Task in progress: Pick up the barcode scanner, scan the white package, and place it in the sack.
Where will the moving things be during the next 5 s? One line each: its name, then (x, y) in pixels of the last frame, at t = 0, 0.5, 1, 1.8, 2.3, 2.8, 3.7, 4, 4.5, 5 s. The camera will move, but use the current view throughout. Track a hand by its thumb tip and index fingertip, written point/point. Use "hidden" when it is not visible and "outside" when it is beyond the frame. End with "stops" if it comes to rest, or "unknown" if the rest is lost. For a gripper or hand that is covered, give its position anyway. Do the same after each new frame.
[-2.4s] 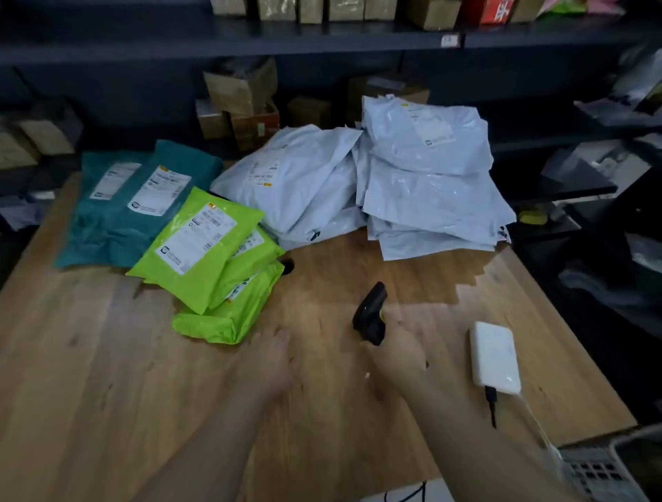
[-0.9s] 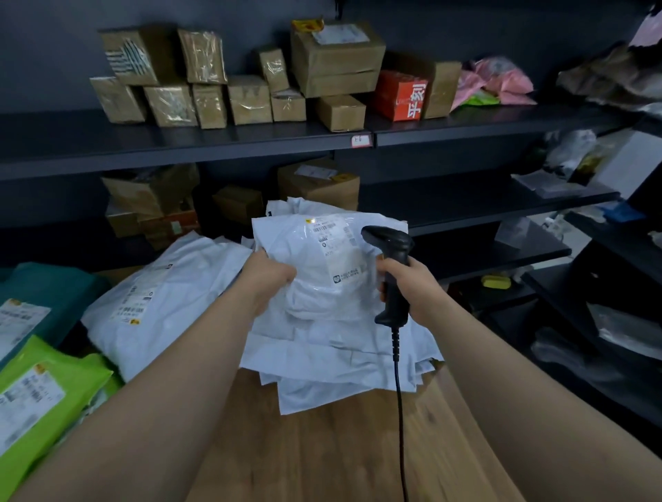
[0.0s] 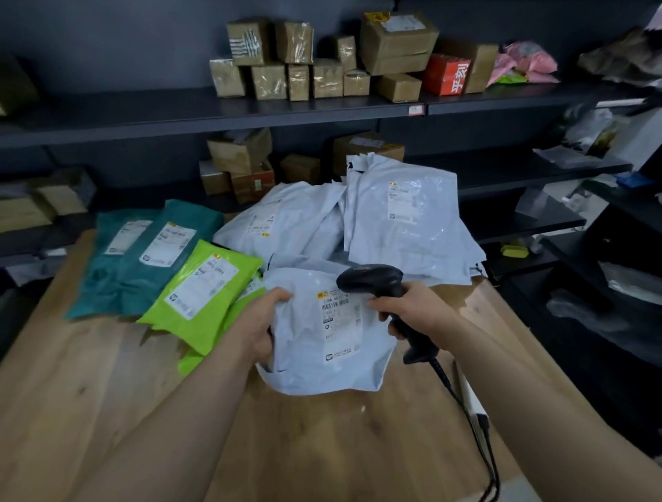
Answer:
black barcode scanner: (393, 302) (385, 348) (386, 345) (245, 369) outside outside outside outside outside (8, 400)
white mailer package: (329, 326) (300, 356) (302, 359) (140, 474) outside outside outside outside outside outside
left hand: (297, 291)/(299, 293) (254, 326)/(264, 318) (251, 329)/(261, 323) (16, 464)/(33, 441) outside outside outside outside outside outside
right hand: (369, 304)/(376, 308) (358, 348)/(363, 350) (358, 341)/(363, 346) (210, 376)/(212, 383) outside outside outside outside outside outside/(13, 399)

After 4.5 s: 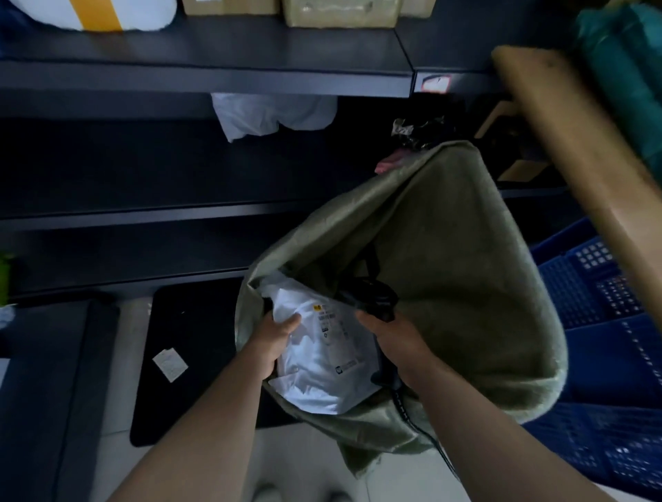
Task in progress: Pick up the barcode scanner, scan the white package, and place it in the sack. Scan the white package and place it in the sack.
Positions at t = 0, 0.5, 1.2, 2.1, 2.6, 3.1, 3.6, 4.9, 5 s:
black barcode scanner: (379, 314) (374, 314) (388, 284) (369, 300) (509, 382) hidden hidden outside outside
white mailer package: (323, 347) (331, 333) (339, 288) (338, 324) (375, 423) hidden hidden hidden hidden
left hand: (303, 313)/(302, 314) (320, 299)/(322, 299) (325, 267)/(329, 270) (317, 312)/(308, 297) (353, 361)/(351, 324) unknown
right hand: (354, 310)/(363, 312) (350, 308)/(360, 310) (369, 276)/(375, 282) (345, 296)/(355, 297) (445, 376)/(462, 393) unknown

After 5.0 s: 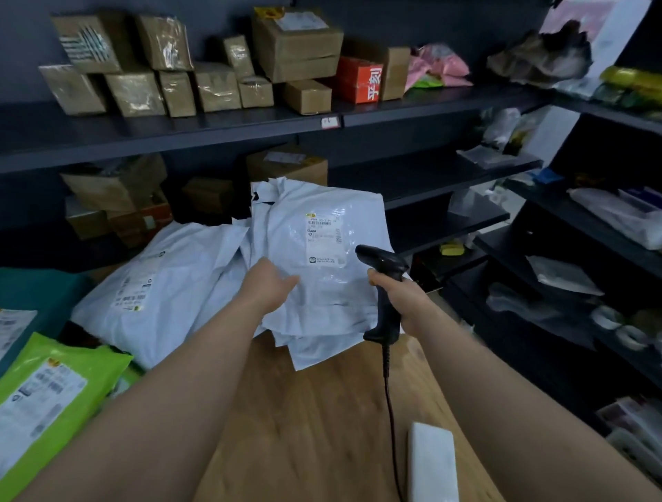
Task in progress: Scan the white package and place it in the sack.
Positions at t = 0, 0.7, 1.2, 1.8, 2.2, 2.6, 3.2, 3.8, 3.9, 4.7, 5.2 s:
black barcode scanner: (388, 288) (355, 352) (332, 414) (261, 480) (251, 490) (246, 495) (250, 484) outside outside hidden hidden
long white mailer package: (325, 259) (282, 335) (245, 421) (195, 451) (189, 457) (188, 457) (183, 462) outside outside hidden hidden
left hand: (296, 274)/(277, 271) (250, 343)/(247, 332) (204, 387)/(216, 385) (148, 439)/(156, 429) (138, 442)/(149, 433) (131, 443)/(143, 431) (130, 445)/(143, 434) outside outside unknown
right hand: (366, 272)/(369, 284) (328, 348)/(332, 349) (306, 431)/(315, 415) (217, 476)/(235, 481) (204, 484)/(227, 490) (201, 488)/outside (207, 472)/(228, 487) outside/(135, 501) outside unknown

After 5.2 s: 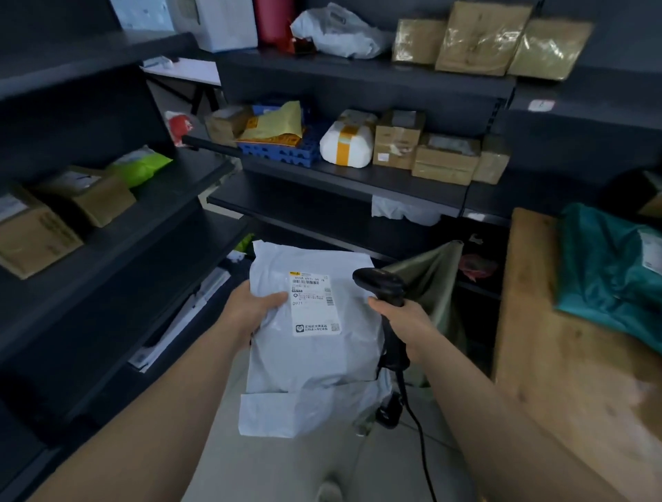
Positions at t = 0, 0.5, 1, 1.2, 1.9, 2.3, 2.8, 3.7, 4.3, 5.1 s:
black barcode scanner: (390, 311) (396, 292) (400, 308) (403, 311) (406, 322) (405, 299) (392, 317) (392, 322) (420, 328) hidden
long white mailer package: (313, 333) (340, 292) (354, 297) (359, 302) (364, 316) (355, 293) (359, 304) (355, 306) hidden hidden
green woven sack: (424, 290) (424, 290) (424, 290) (424, 290) (438, 308) (406, 292) (402, 295) (410, 309) (403, 302) (403, 302)
left hand: (289, 294)/(281, 283) (333, 266)/(331, 261) (355, 279)/(357, 277) (359, 283)/(359, 287) (365, 281)/(363, 295) (338, 271)/(338, 265) (335, 258)/(333, 267) (344, 261)/(335, 276) (376, 274)/(380, 268) outside
right hand: (365, 297)/(373, 304) (380, 284)/(383, 289) (386, 298)/(391, 308) (392, 299)/(398, 310) (397, 313)/(399, 318) (397, 287)/(401, 295) (382, 311)/(384, 318) (381, 318)/(384, 321) (404, 325)/(406, 335) outside

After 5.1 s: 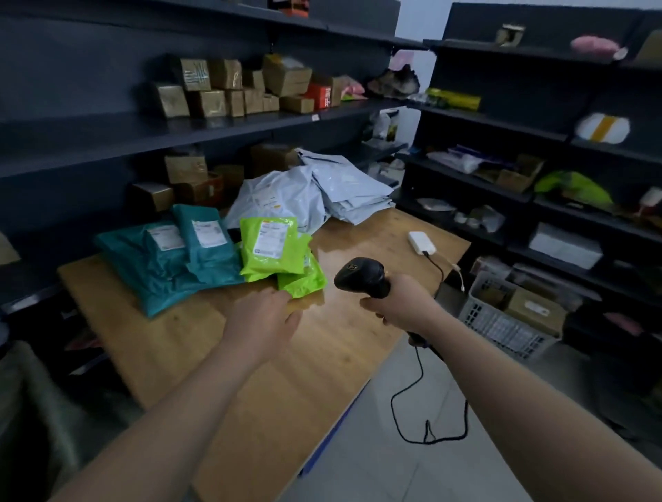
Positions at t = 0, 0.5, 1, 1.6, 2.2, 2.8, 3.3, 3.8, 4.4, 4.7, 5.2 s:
black barcode scanner: (380, 290) (405, 199) (398, 162) (375, 187) (388, 202) (392, 197) (381, 215) (385, 221) (384, 226) stops
white mailer package with black strip: (346, 181) (346, 181) (346, 181) (346, 177) (356, 204) (337, 210) (328, 246) (332, 250) (335, 252) stops
left hand: (299, 308)/(290, 301) (343, 212)/(331, 211) (346, 179)/(335, 179) (331, 191)/(324, 189) (346, 195)/(335, 202) (336, 208)/(332, 209) (311, 247)/(309, 250) (318, 252)/(313, 255) (318, 252)/(317, 256) (318, 252)/(318, 256) (320, 246)/(316, 247)
right hand: (362, 302)/(373, 306) (394, 204)/(397, 207) (387, 164)/(392, 165) (366, 181)/(367, 189) (378, 203)/(380, 206) (382, 201)/(386, 204) (367, 218)/(375, 218) (370, 224)/(378, 224) (370, 229)/(377, 230) (367, 227)/(375, 228) (366, 222)/(367, 229)

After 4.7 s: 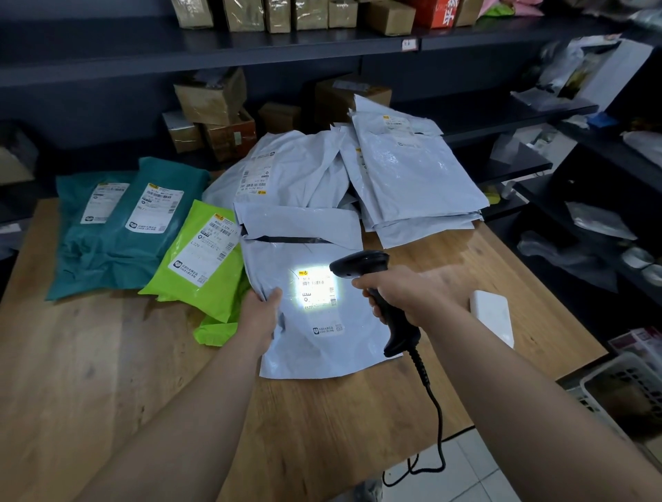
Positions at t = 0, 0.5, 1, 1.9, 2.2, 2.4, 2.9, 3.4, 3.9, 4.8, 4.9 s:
black barcode scanner: (383, 295) (387, 286) (320, 314) outside outside outside outside outside outside outside outside
white mailer package with black strip: (313, 293) (317, 292) (220, 320) outside outside outside outside outside outside outside outside
left hand: (279, 287)/(281, 291) (279, 283)/(279, 279) (161, 297)/(164, 286) outside outside outside outside outside outside outside outside
right hand: (353, 287)/(365, 295) (360, 274)/(364, 282) (293, 308)/(296, 324) outside outside outside outside outside outside outside outside

